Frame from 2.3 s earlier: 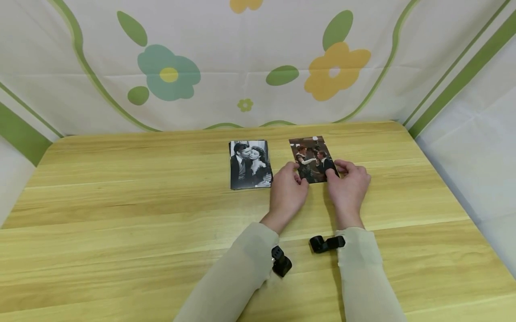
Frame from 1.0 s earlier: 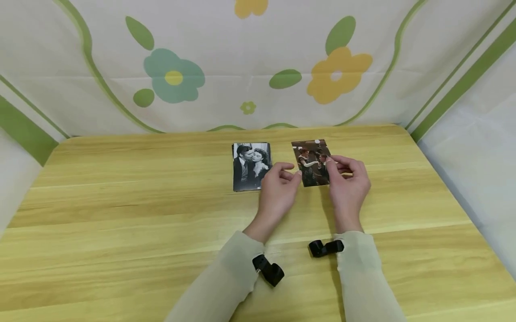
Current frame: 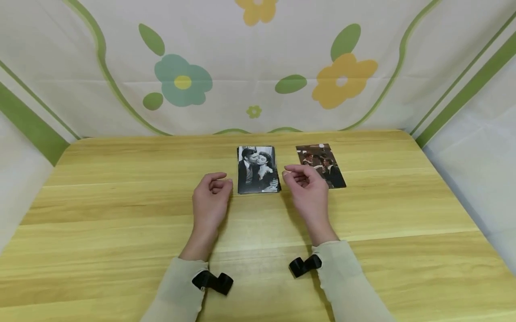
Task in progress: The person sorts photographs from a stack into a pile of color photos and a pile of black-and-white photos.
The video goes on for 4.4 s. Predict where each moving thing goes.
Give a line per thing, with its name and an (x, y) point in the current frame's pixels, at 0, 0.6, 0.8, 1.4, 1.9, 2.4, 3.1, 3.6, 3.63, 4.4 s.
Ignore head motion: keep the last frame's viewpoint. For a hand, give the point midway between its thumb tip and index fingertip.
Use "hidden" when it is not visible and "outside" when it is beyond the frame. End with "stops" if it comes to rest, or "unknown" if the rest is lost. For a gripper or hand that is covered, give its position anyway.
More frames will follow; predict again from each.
left hand: (228, 179) (226, 182) (228, 184) (237, 184) (238, 186) (239, 186) (239, 186) (238, 186) (238, 186) (237, 180)
right hand: (287, 171) (277, 178) (276, 181) (273, 179) (273, 180) (273, 180) (273, 181) (272, 180) (273, 180) (272, 175)

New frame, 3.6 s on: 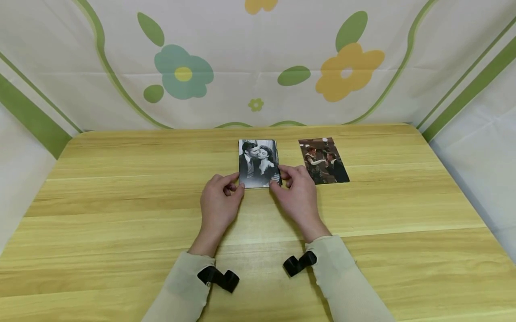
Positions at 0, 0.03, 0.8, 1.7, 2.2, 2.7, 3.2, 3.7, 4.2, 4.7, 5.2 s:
black-and-white photo of a kissing couple: (259, 163) (259, 163) (257, 156) (243, 157) (199, 158) (198, 162) (201, 165) stops
left hand: (239, 180) (239, 180) (238, 174) (219, 173) (174, 172) (175, 175) (180, 179) (179, 179) (179, 179) (176, 175) (210, 172)
right hand: (274, 175) (274, 175) (274, 169) (259, 170) (215, 170) (213, 172) (216, 176) (215, 176) (213, 177) (222, 177) (270, 169)

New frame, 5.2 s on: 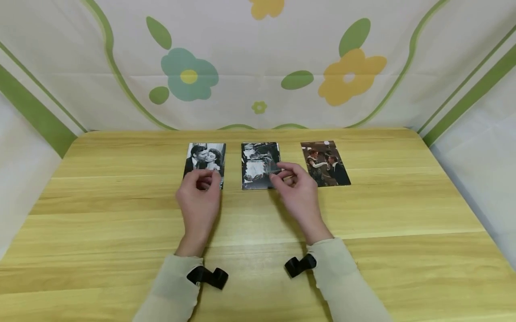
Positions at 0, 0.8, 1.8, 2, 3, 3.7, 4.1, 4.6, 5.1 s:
left hand: (214, 173) (248, 184) (247, 181) (247, 181) (246, 180) (247, 181) (245, 180) stops

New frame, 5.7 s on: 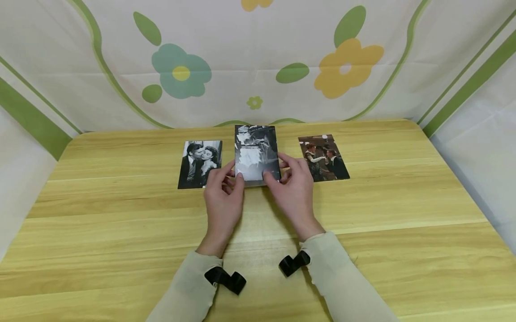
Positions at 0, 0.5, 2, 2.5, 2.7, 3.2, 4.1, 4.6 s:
dark black-and-white photo with a white patch: (257, 153) (248, 154) (200, 164) stops
left hand: (239, 169) (229, 169) (176, 175) (177, 177) (177, 177) (177, 177) (175, 172) (175, 170)
right hand: (271, 163) (265, 164) (215, 173) (215, 173) (215, 173) (215, 174) (211, 174) (210, 174)

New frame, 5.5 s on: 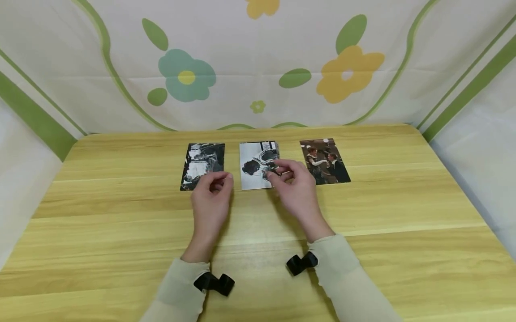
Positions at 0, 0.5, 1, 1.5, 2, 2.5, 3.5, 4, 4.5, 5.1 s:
left hand: (228, 176) (239, 181) (241, 182) stops
right hand: (271, 168) (283, 169) (283, 171) (282, 173) (280, 174) (279, 175) (279, 176) (276, 173) stops

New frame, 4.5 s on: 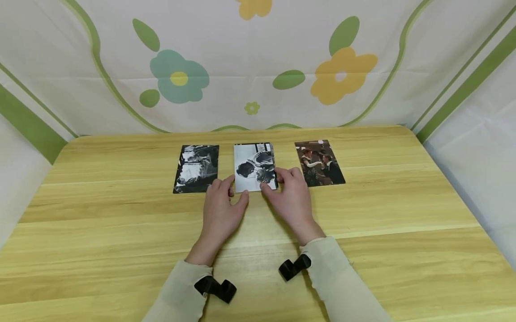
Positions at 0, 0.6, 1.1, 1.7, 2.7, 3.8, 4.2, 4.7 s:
light black-and-white photo of two people: (255, 167) (255, 167) (254, 166) (254, 164) (250, 158) (236, 159) (207, 158) (192, 161)
left hand: (239, 185) (239, 185) (239, 184) (237, 182) (232, 177) (214, 174) (183, 173) (166, 175)
right hand: (269, 177) (268, 176) (269, 174) (269, 173) (266, 170) (252, 172) (224, 174) (207, 173)

